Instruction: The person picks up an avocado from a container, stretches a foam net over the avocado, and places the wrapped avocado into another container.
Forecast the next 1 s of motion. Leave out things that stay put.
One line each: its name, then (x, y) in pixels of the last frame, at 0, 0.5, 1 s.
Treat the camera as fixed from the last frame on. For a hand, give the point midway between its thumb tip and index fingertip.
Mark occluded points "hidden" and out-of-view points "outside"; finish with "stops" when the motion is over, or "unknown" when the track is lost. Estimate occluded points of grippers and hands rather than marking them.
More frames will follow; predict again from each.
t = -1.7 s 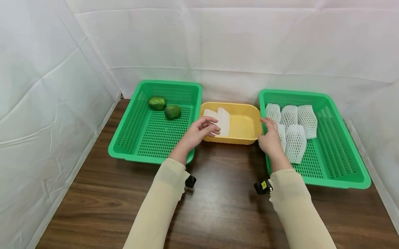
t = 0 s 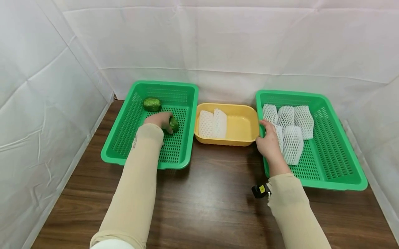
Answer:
green avocado: (171, 124) (170, 120) (185, 102)
left hand: (176, 124) (176, 120) (193, 103)

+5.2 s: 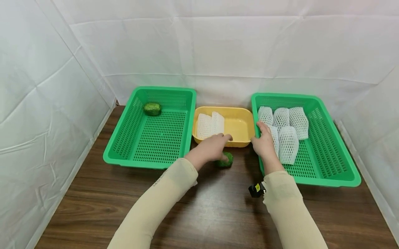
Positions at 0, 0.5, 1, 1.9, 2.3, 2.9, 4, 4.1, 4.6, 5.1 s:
white foam net: (218, 124) (218, 124) (218, 124) (212, 126) (214, 118) (199, 124) (209, 128) (206, 128) (202, 129) (203, 130)
left hand: (231, 148) (210, 126) (209, 128) (208, 127) (208, 127) (208, 123) (210, 127) stops
right hand: (257, 129) (256, 129) (227, 121) (223, 129) (225, 118) (215, 129) (224, 128) (222, 128) (222, 151) (218, 157)

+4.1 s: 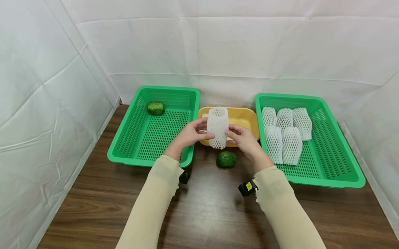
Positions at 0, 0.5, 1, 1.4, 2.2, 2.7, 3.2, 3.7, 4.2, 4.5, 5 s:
green avocado: (226, 159) (226, 159) (223, 159) (234, 136) (235, 109) (227, 114) (226, 113) (218, 119) (213, 124) stops
right hand: (226, 128) (226, 151) (221, 157) (231, 134) (241, 106) (232, 111) (232, 110) (228, 113) (223, 119) (222, 121) (220, 122)

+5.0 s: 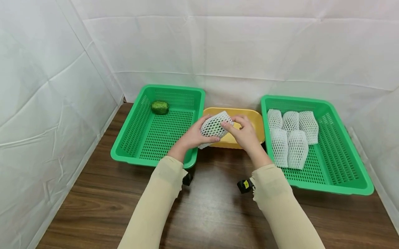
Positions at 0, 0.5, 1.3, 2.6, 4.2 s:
green avocado: (216, 126) (216, 125) (227, 119) (326, 135) (322, 148)
white foam net: (215, 127) (215, 126) (226, 122) (326, 139) (322, 151)
right hand: (225, 123) (225, 121) (231, 115) (325, 131) unknown

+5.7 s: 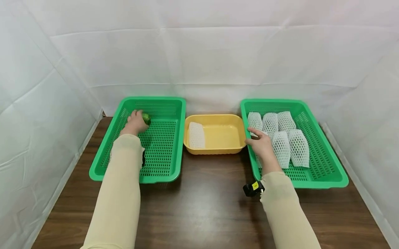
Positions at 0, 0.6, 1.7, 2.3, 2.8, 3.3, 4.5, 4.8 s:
green avocado: (142, 119) (142, 119) (145, 134) (157, 113) (177, 111) (197, 116) (223, 146) (222, 151)
left hand: (149, 117) (148, 124) (150, 133) (163, 116) (184, 111) (202, 116) (226, 144) (225, 151)

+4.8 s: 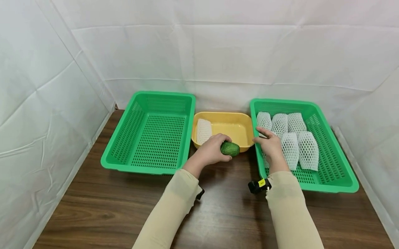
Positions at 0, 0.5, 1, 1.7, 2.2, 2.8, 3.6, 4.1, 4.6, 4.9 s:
green avocado: (229, 149) (226, 154) (226, 154) (224, 162) (225, 164) (220, 164) stops
white foam net: (204, 131) (204, 131) (204, 131) (204, 131) (204, 131) (204, 131) (204, 131) (203, 129) (203, 129) (210, 119)
left hand: (232, 150) (229, 154) (228, 154) (226, 162) (228, 164) (216, 126) (204, 119) (199, 119) stops

